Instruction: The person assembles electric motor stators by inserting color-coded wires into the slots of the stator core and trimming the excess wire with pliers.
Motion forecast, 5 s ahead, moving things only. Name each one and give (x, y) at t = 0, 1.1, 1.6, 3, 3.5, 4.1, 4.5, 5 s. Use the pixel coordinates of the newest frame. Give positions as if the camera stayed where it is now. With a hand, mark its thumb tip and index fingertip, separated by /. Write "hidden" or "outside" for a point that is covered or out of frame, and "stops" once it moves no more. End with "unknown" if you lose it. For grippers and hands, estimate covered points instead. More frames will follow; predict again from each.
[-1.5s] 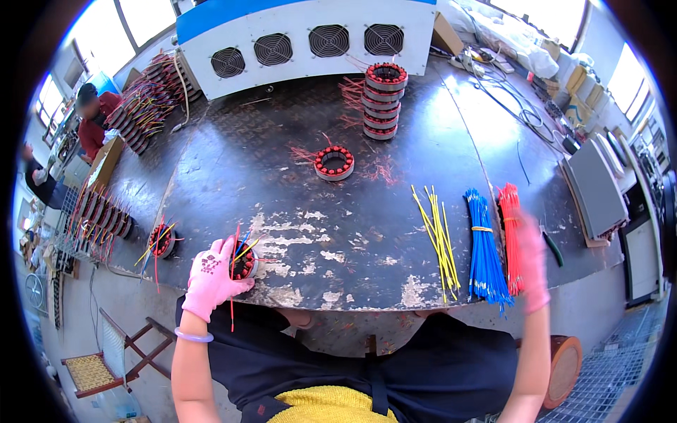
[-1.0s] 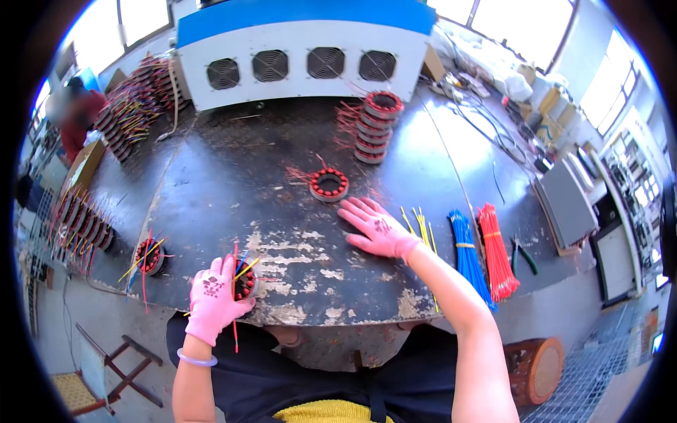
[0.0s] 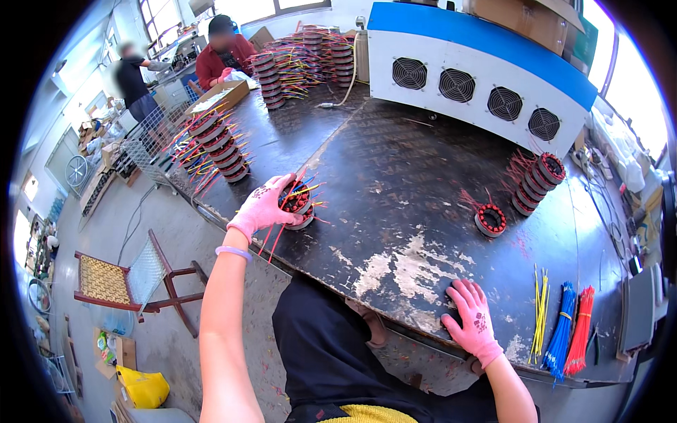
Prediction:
stator with red windings: (490, 220) (489, 218) (461, 296) (488, 320) stops
yellow lead wire: hidden hidden hidden (529, 333) (528, 339) (526, 348) (508, 341) (502, 374)
left hand: (299, 222)/(291, 174) (399, 294)/(416, 246) (432, 332)/(443, 298) (533, 356)/(550, 359) (535, 352)/(551, 348) (536, 363)/(553, 355) (508, 360)/(537, 356) (492, 376)/(494, 375)
right hand: (445, 319)/(451, 289) (487, 238)/(490, 225) (445, 327)/(452, 307) (571, 375)/(575, 371) (580, 341)/(592, 346) (587, 351)/(593, 360) (555, 359)/(524, 373) (507, 384)/(517, 375)

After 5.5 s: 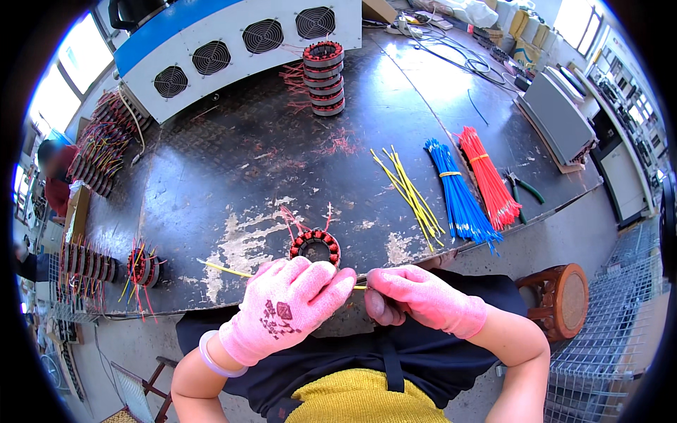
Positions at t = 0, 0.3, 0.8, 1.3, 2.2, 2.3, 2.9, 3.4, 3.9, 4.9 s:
yellow lead wire: (284, 281) (289, 290) (276, 298) (355, 327) (267, 309) (269, 308) (300, 295) (327, 282) (266, 309) (265, 312)
green-handled cutting pliers: (520, 188) (520, 188) (520, 188) (520, 188) (520, 188) (520, 188) (510, 188) (546, 176) (405, 304) (351, 319)
left hand: (333, 297)/(346, 279) (349, 308)/(351, 295) (335, 316)/(335, 303) (341, 333)/(343, 333) (325, 327)/(333, 308) (328, 326)/(333, 309) (293, 303)/(305, 289) (325, 289)/(327, 285) (322, 302)/(318, 284) (313, 315)/(319, 291)
right hand: (373, 266)/(372, 311) (369, 299)/(372, 312) (365, 277)/(358, 320) (371, 326)/(370, 319) (353, 290)/(344, 334) (355, 299)/(350, 336) (509, 195)/(531, 182) (546, 186)/(543, 196) (406, 343)/(383, 312) (350, 357)/(336, 332)

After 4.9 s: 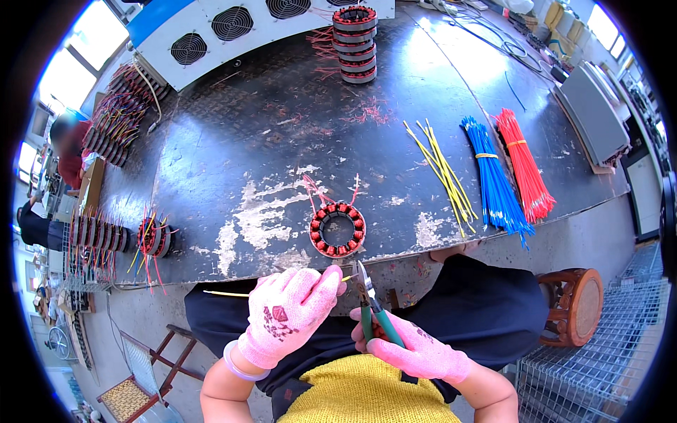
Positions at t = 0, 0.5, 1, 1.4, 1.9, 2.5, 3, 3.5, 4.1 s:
yellow lead wire: (279, 291) (281, 292) (299, 297) (299, 298) (299, 298) (314, 313) (320, 313) (361, 305) (312, 312)
green-handled cutting pliers: (371, 304) (375, 305) (386, 297) (381, 303) (378, 305) (388, 327) (409, 314) (399, 315) (410, 308)
left hand: (331, 297)/(341, 271) (339, 296)/(338, 276) (340, 298)/(339, 296) (339, 298)/(342, 293) (340, 300)/(341, 294) (351, 316)/(353, 315) (348, 316)/(361, 306) (350, 310)/(363, 305) (360, 327)/(365, 310)
right hand: (367, 346)/(354, 316) (367, 344)/(373, 298) (392, 323)/(408, 271) (383, 337)/(388, 287) (376, 340)/(382, 295) (387, 354)/(380, 351) (407, 341)/(390, 326) (397, 345)/(383, 328) (416, 338)/(399, 315)

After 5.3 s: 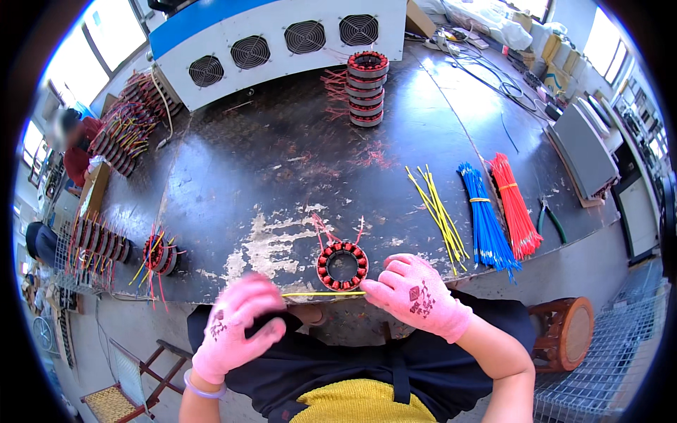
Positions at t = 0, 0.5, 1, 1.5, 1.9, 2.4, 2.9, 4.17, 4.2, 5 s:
stator with red windings: (342, 265) (342, 265) (346, 267) (327, 292) (330, 291) (333, 295) (337, 298) hidden hidden hidden
yellow lead wire: (323, 294) (306, 299) (328, 268) (297, 280) (310, 275) (308, 277) (304, 281) (313, 285) stops
left hand: (294, 340)/(289, 311) (313, 306)/(320, 292) (340, 257)/(344, 244) (327, 264)/(331, 255) (336, 268)/(347, 254) (342, 266)/(344, 255) (345, 280)/(348, 270) (358, 285)/(358, 272) (358, 284)/(359, 272) (352, 284)/(356, 273)
right hand: (367, 300)/(361, 288) (345, 306)/(354, 301) (365, 250)/(360, 240) (368, 300)/(371, 294) (346, 268)/(346, 274) (355, 274)/(354, 274) (369, 277)/(364, 267) (375, 284)/(364, 261) (376, 283)/(364, 261) (367, 286)/(366, 272)

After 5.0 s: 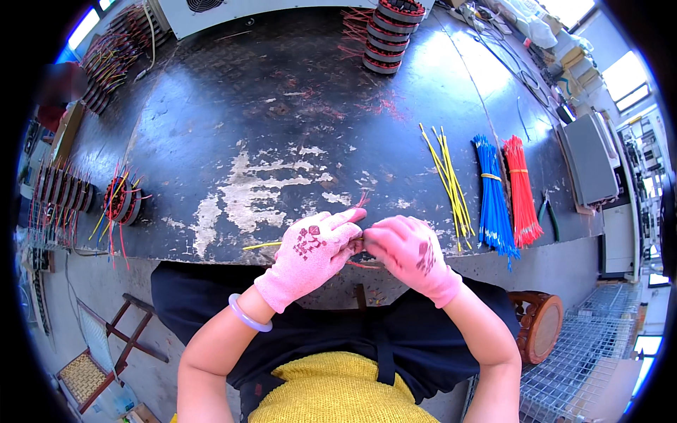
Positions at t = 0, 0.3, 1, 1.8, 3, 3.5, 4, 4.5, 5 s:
yellow lead wire: (303, 241) (302, 242) (301, 242) (303, 241) (302, 241) (302, 240) (321, 243) (311, 240) (313, 239)
blue lead wire: hidden hidden hidden hidden hidden hidden hidden (500, 218) (518, 238)
left hand: (349, 246)/(355, 234) (353, 248)/(353, 236) (351, 250)/(353, 240) (348, 250)/(356, 238) (348, 249)/(356, 240) (350, 248)/(356, 238) (319, 230)/(332, 213) (327, 230)/(340, 204) (332, 230)/(339, 197)
right hand: (366, 250)/(366, 234) (372, 238)/(380, 226) (370, 250)/(369, 237) (380, 247)/(377, 238) (373, 250)/(380, 246) (384, 251)/(379, 231) (375, 254)/(351, 239) (514, 256)/(508, 277) (526, 277)/(514, 285)

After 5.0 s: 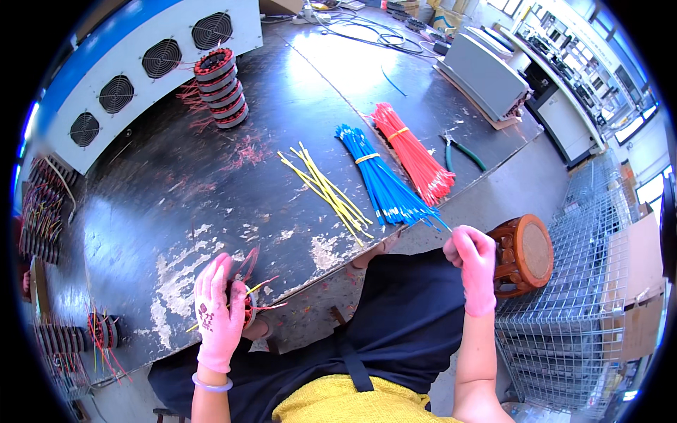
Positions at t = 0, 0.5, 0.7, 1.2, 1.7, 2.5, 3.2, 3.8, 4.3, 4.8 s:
stator with red windings: (243, 307) (218, 290) stops
blue lead wire: (418, 202) (189, 312) (220, 303) (225, 301) stops
left hand: (239, 286)/(229, 260) (224, 297)/(213, 272) (246, 287)/(231, 261) (255, 286)/(252, 272) (263, 291)/(260, 280) (261, 288)/(259, 279) (268, 290)/(264, 280) stops
right hand: (449, 234)/(441, 247) (278, 266)/(283, 259) (257, 276)/(264, 271) (274, 285)/(273, 279) (286, 285)/(278, 278) (272, 273)/(266, 268) (286, 286)/(267, 261) (283, 286)/(274, 276) (284, 286)/(269, 279) (270, 273)/(276, 278)

